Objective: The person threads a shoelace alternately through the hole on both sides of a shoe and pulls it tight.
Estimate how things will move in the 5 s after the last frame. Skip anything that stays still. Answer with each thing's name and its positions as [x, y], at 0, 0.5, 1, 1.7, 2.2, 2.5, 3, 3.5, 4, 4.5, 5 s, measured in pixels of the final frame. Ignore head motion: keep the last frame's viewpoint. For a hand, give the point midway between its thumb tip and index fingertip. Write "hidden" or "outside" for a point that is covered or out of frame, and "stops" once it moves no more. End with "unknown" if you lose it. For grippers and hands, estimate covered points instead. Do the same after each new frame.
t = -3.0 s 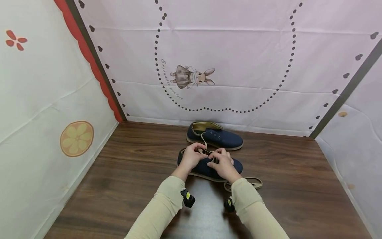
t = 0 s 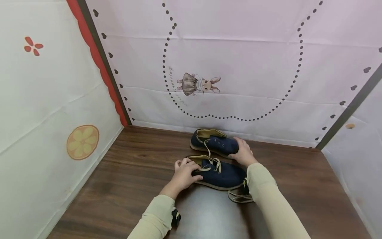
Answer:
navy blue shoe: [217, 174] [214, 173] [216, 160] [224, 144] stops
navy blue shoe: [218, 144] [218, 145] [271, 149] [216, 166] stops
beige shoelace: [239, 196] [239, 196] [239, 196] [239, 196] [239, 196] [237, 191] [235, 188] [233, 189] [233, 188] stops
left hand: [194, 174] [194, 175] [195, 159] [198, 146] [201, 167] [204, 165] [215, 166] [214, 167] [214, 168] [215, 171] [216, 171]
right hand: [221, 147] [223, 149] [274, 160] [222, 166] unknown

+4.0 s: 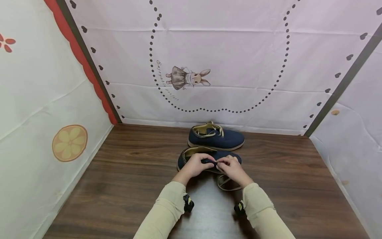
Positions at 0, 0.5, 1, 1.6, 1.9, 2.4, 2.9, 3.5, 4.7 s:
beige shoelace: [226, 181] [227, 181] [228, 180] [225, 174] [221, 168] [219, 159] [224, 153] [222, 170] [220, 170]
left hand: [207, 162] [208, 165] [209, 164] [209, 164] [209, 164] [209, 165] [209, 165] [209, 165] [203, 146]
right hand: [209, 162] [211, 162] [210, 161] [216, 136] [219, 120] [243, 96] [273, 90] [216, 141] [209, 152]

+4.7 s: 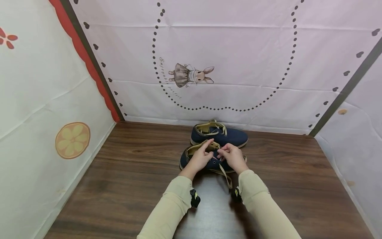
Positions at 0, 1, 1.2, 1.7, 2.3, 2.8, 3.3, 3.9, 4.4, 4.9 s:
beige shoelace: [223, 170] [221, 168] [222, 168] [221, 156] [218, 151] [217, 153] [220, 164] stops
left hand: [206, 145] [205, 151] [206, 152] [205, 153] [205, 153] [205, 151] [204, 159] [203, 157] [203, 158] [206, 159]
right hand: [211, 151] [206, 150] [209, 150] [217, 126] [233, 96] [232, 102] [211, 151] [209, 166] [208, 163] [211, 155]

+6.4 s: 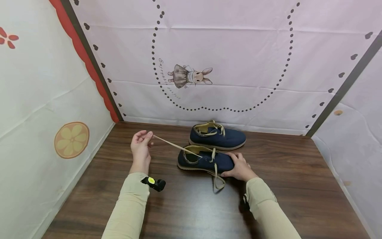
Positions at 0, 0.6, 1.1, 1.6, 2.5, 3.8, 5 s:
beige shoelace: [209, 159] [211, 159] [216, 171] [214, 169] [213, 174] [209, 179] [214, 165]
left hand: [142, 131] [157, 133] [198, 158] [196, 163] [199, 153] [196, 150] [196, 150]
right hand: [216, 162] [216, 162] [212, 176] [204, 181] [214, 178] [223, 201] [202, 149]

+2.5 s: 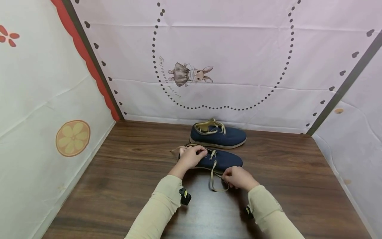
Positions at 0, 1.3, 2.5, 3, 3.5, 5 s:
beige shoelace: [213, 173] [210, 177] [215, 164] [215, 163] [212, 154] [201, 153]
left hand: [199, 152] [197, 148] [197, 149] [202, 150] [180, 139] [163, 128]
right hand: [214, 176] [223, 199] [203, 147] [203, 144] [213, 161] [202, 145]

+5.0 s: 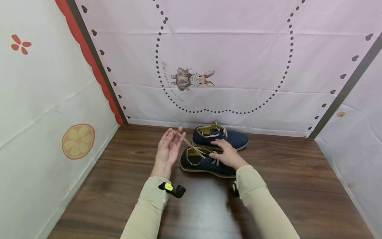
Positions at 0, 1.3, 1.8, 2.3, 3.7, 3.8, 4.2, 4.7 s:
beige shoelace: [203, 155] [214, 157] [209, 150] [211, 153] stops
left hand: [165, 131] [199, 150] [184, 142] [181, 137] [195, 157] stops
right hand: [204, 148] [202, 147] [221, 121] [221, 140] [201, 161] stops

